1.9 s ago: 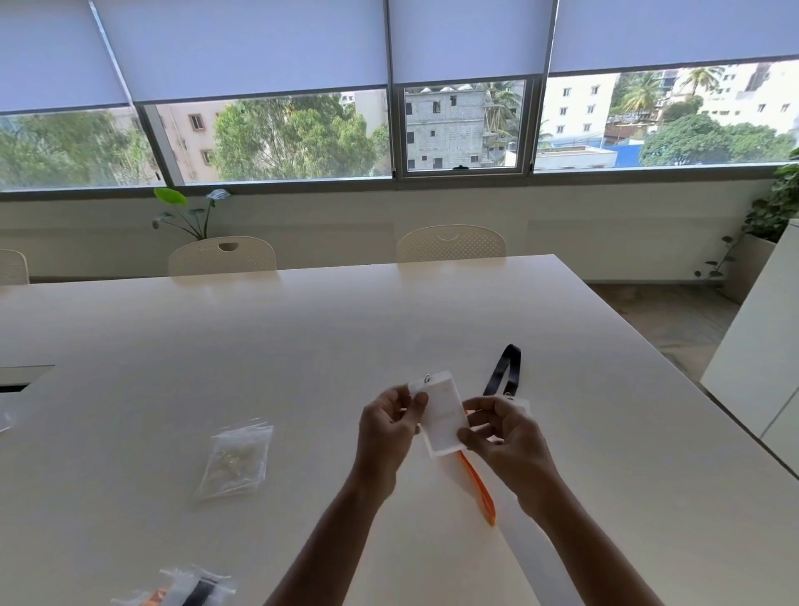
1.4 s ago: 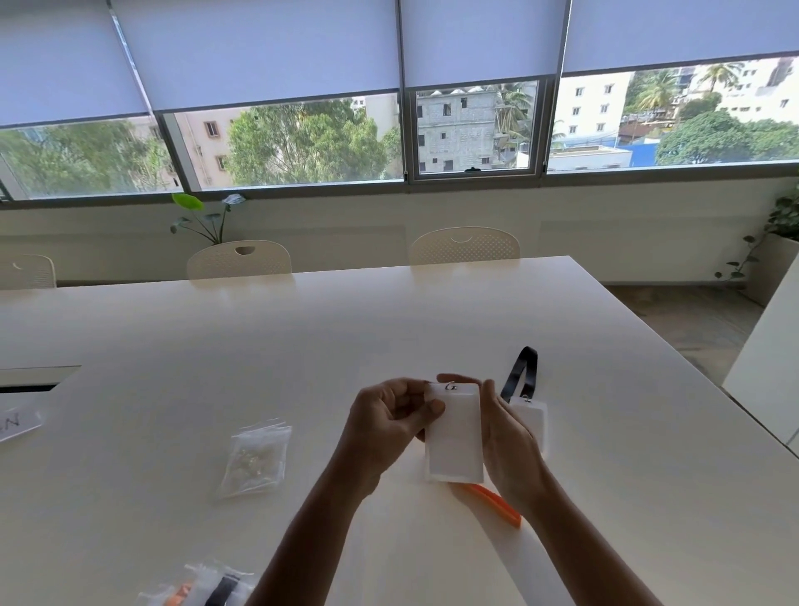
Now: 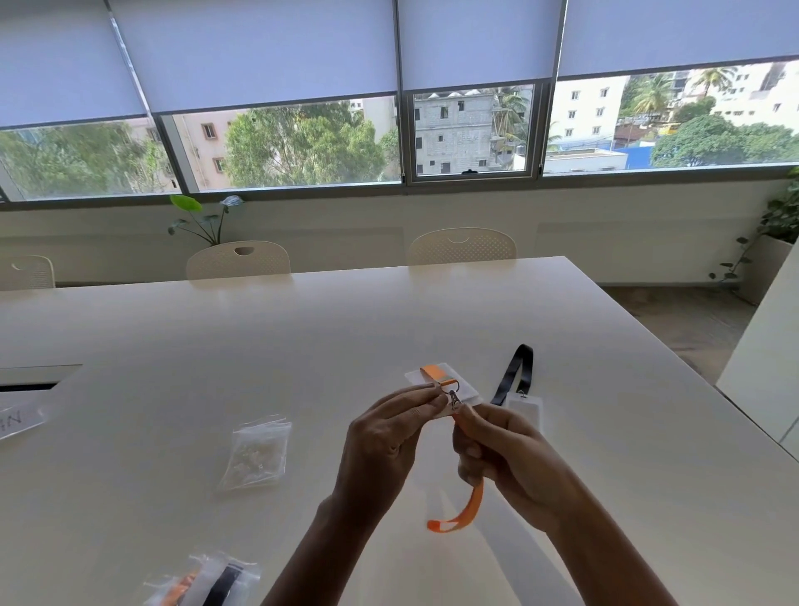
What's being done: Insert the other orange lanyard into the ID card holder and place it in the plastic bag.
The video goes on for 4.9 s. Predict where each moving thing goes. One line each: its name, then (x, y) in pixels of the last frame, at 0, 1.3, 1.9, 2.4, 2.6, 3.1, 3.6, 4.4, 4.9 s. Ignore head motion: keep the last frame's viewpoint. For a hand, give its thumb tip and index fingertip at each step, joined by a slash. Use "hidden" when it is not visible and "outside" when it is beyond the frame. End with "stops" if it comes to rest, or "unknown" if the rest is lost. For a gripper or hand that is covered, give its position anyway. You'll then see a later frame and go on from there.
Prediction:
ID card holder with orange lanyard: (446, 389) (439, 407) (438, 412) (416, 415) (419, 412) (442, 435) (428, 424) (428, 420) (416, 416)
clear plastic zip bag: (257, 454) (257, 454) (257, 454) (257, 454) (257, 454) (257, 454) (257, 454) (267, 441) (270, 436)
left hand: (431, 416)/(438, 394) (415, 408)/(417, 366) (394, 427)/(404, 369) (401, 418)/(398, 387) (409, 418)/(396, 373) (410, 444)/(429, 398) (395, 460)/(436, 417) (280, 444)/(250, 442) (289, 443)/(221, 420)
right hand: (458, 411)/(453, 442) (462, 414)/(431, 438) (462, 429)/(456, 465) (449, 437)/(456, 478) (447, 444)/(432, 465) (456, 453)/(429, 456) (449, 433)/(421, 452) (455, 437)/(430, 445) (443, 430)/(420, 438)

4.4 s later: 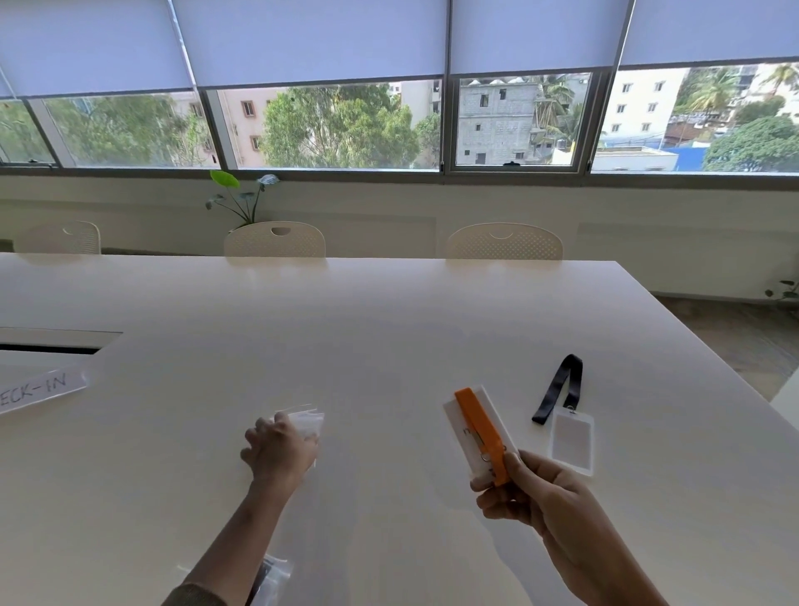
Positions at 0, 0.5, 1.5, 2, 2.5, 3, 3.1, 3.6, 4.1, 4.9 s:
ID card holder with orange lanyard: (479, 434) (466, 427) (477, 404) (481, 384) (474, 404) (455, 415) (452, 415) (447, 426) (450, 442) (439, 455)
clear plastic zip bag: (301, 431) (303, 426) (344, 408) (411, 416) (419, 423) (433, 428) (435, 427) (442, 434) (448, 452) (439, 461)
left hand: (313, 435)/(283, 430) (321, 435)/(256, 404) (343, 416)/(336, 391) (403, 417)/(396, 385) (411, 421)/(404, 388) (430, 440)/(430, 385) (437, 444)/(435, 381) (459, 452)/(444, 367) (472, 460)/(448, 371) (420, 428)/(423, 401)
right hand: (510, 457)/(480, 461) (495, 447)/(469, 451) (516, 422)/(496, 426) (526, 381)/(516, 380) (516, 391)/(508, 396) (494, 391)/(484, 393) (488, 393)/(478, 392) (468, 402)/(463, 403) (460, 408)/(456, 403) (479, 428)/(484, 417)

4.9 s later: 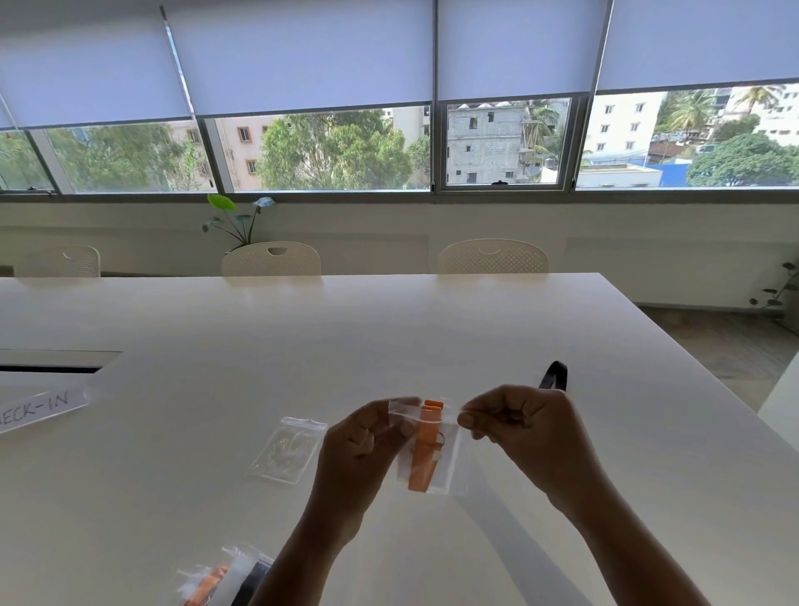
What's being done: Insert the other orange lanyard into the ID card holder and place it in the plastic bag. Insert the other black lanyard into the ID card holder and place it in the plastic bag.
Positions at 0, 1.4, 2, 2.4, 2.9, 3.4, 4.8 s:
ID card holder with orange lanyard: (426, 449) (315, 534) outside outside hidden hidden (297, 571)
ID card holder with black lanyard: (556, 377) (556, 377) (556, 377) (556, 377) (556, 377) (572, 431) (515, 463)
clear plastic zip bag: (424, 451) (312, 538) outside outside (297, 570) stops
left hand: (408, 425)/(410, 400) (306, 491)/(316, 491) (267, 554)/(267, 565) (265, 551)/(260, 561) (404, 482)/(399, 469) (522, 448)/(513, 433) (490, 444)/(490, 448)
right hand: (462, 422)/(466, 412) (370, 500)/(374, 508) (319, 576)/(329, 592) (328, 569)/(336, 576) (468, 472)/(468, 466) (552, 459)/(570, 441) (503, 443)/(496, 467)

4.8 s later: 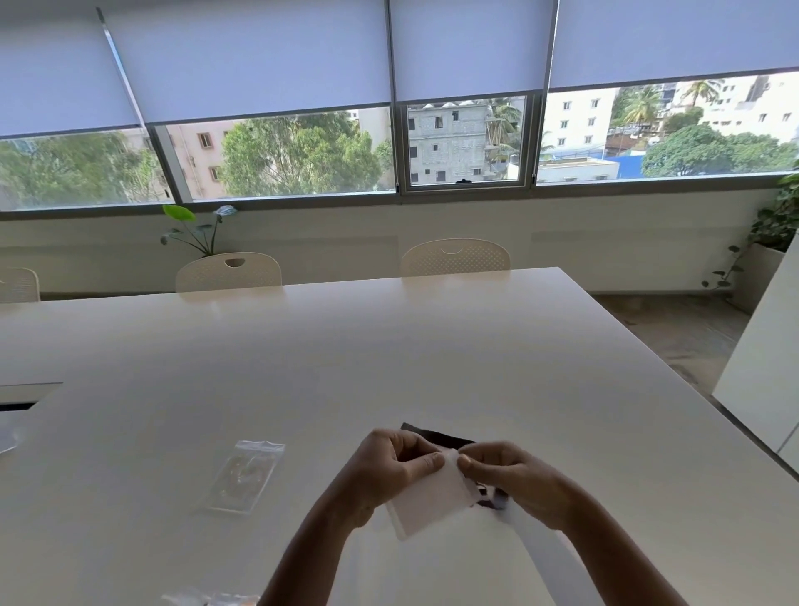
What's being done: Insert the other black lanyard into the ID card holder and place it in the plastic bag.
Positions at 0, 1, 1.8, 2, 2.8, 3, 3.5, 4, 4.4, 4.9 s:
ID card holder with black lanyard: (432, 495) (404, 503) (420, 465) (415, 460) (402, 458) (407, 470) (405, 454) (433, 471) (424, 463) (407, 456)
left hand: (442, 456)/(442, 460) (424, 457)/(417, 457) (421, 445)/(412, 457) (418, 437)/(410, 451) (413, 444)/(404, 439) (400, 458)/(391, 440) (392, 459)/(401, 443) (403, 478)/(418, 441) (405, 480)/(426, 444) (394, 448)/(410, 434)
right hand: (455, 454)/(450, 479) (443, 492)/(449, 505) (420, 495)/(412, 501) (434, 507)/(417, 447) (396, 497)/(386, 455) (420, 496)/(410, 512) (427, 488)/(425, 517) (437, 499)/(417, 491) (437, 482)/(444, 517) (432, 484)/(433, 518)

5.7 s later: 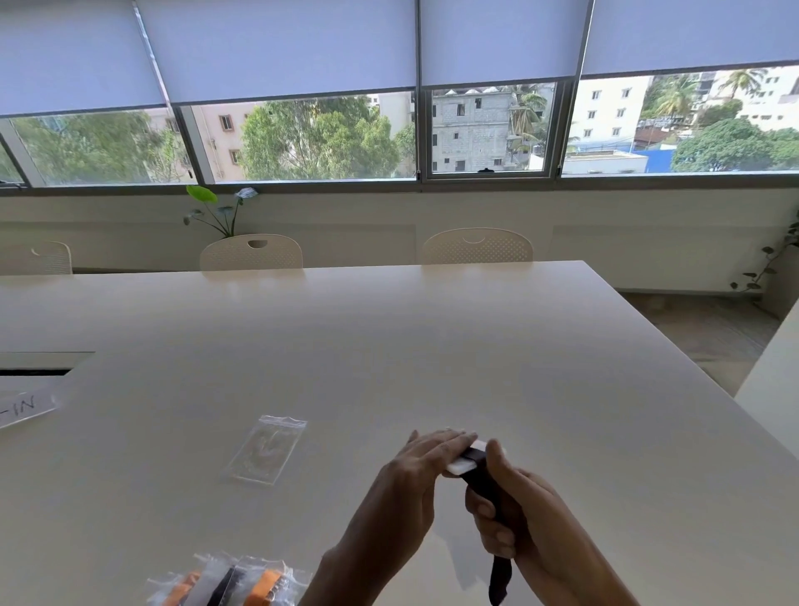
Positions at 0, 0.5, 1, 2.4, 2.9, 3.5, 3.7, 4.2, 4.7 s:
ID card holder with black lanyard: (467, 459) (452, 436) (446, 434) (449, 433) (444, 439) (447, 438) (450, 439) (465, 430) (482, 426)
clear plastic zip bag: (266, 450) (266, 450) (266, 450) (266, 450) (266, 450) (269, 442) (274, 445) (324, 422) (371, 440)
left hand: (437, 459)/(467, 427) (398, 432)/(403, 385) (421, 436)/(418, 399) (406, 452)/(420, 417) (284, 427)/(273, 413) (280, 442)/(251, 435) (280, 443)/(264, 444) (318, 419)/(303, 412) (381, 428)/(366, 419)
right hand: (482, 448)/(446, 474) (469, 471)/(486, 508) (460, 480)/(456, 509) (463, 469)/(463, 498) (456, 474)/(459, 501) (459, 472)/(463, 500) (460, 470)/(462, 496) (477, 458)/(472, 466) (496, 457)/(490, 461)

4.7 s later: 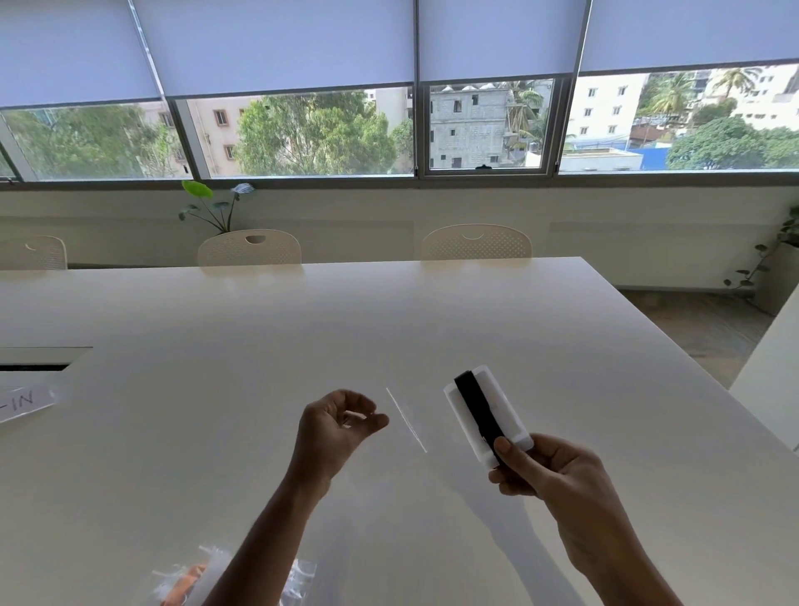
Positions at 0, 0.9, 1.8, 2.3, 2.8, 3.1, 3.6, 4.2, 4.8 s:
ID card holder with black lanyard: (487, 417) (471, 427) (460, 439) (444, 447) (429, 463) (425, 458) (429, 457) (423, 475) (423, 489)
clear plastic zip bag: (386, 427) (391, 444) (409, 459) (419, 462) (422, 466) (425, 461) (432, 459) (429, 485) (422, 512)
left hand: (384, 421)/(370, 411) (392, 419)/(378, 397) (414, 432)/(405, 402) (428, 449)/(433, 402) (441, 435)/(436, 394) (431, 433)/(430, 392) (418, 430)/(408, 398) (401, 438)/(400, 439) (398, 457)/(398, 459)
right hand: (501, 448)/(495, 452) (496, 454)/(493, 451) (497, 450)/(514, 460) (479, 451)/(497, 451) (456, 443)/(459, 446) (449, 440)/(448, 441) (463, 441)/(466, 431) (464, 460)/(463, 459) (464, 462)/(473, 475)

